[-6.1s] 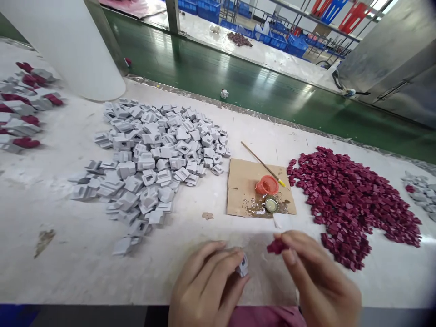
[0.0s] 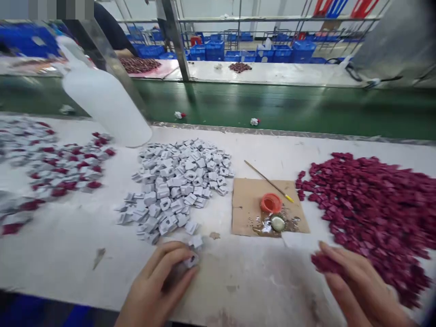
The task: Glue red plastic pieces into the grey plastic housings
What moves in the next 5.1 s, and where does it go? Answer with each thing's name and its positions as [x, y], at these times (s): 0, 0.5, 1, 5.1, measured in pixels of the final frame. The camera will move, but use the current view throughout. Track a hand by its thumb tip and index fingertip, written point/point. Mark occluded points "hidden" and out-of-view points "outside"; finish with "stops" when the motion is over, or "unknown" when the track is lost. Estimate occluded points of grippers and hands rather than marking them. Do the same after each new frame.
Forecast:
grey plastic housing: [191, 261] [216, 278] [248, 298] hidden
grey plastic housing: [196, 242] [196, 242] [196, 242] [237, 310]

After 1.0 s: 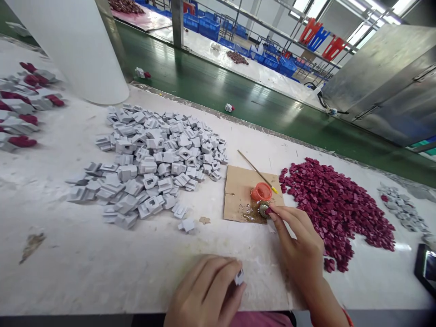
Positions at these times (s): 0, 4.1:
grey plastic housing: [187, 225] [229, 288]
left hand: [235, 278]/[243, 268] [236, 297]/[229, 279]

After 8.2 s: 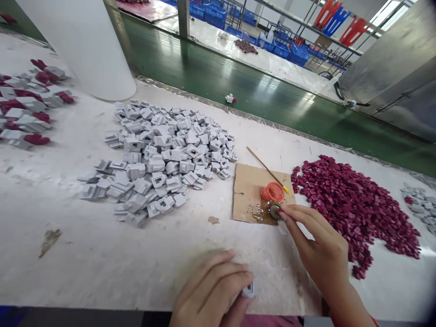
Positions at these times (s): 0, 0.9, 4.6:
grey plastic housing: [248, 288] [243, 272] hidden
red plastic piece: [280, 211] [252, 268] hidden
left hand: [240, 290]/[251, 281] [236, 278]/[246, 257] [246, 294]/[246, 269]
right hand: [287, 217]/[281, 212] [266, 279]/[255, 271] [292, 223]/[288, 218]

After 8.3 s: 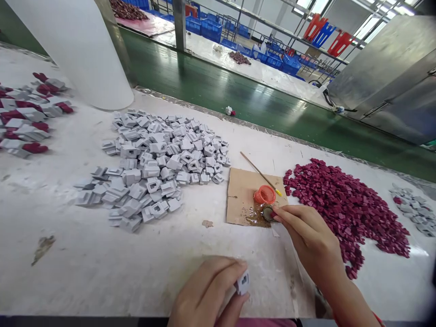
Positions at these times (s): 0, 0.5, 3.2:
grey plastic housing: [243, 282] [244, 273] hidden
red plastic piece: [275, 213] [258, 271] hidden
left hand: [240, 287]/[246, 270] [236, 279]/[244, 265] [232, 293]/[211, 281]
right hand: [284, 219]/[274, 213] [268, 274]/[264, 270] [297, 230]/[294, 220]

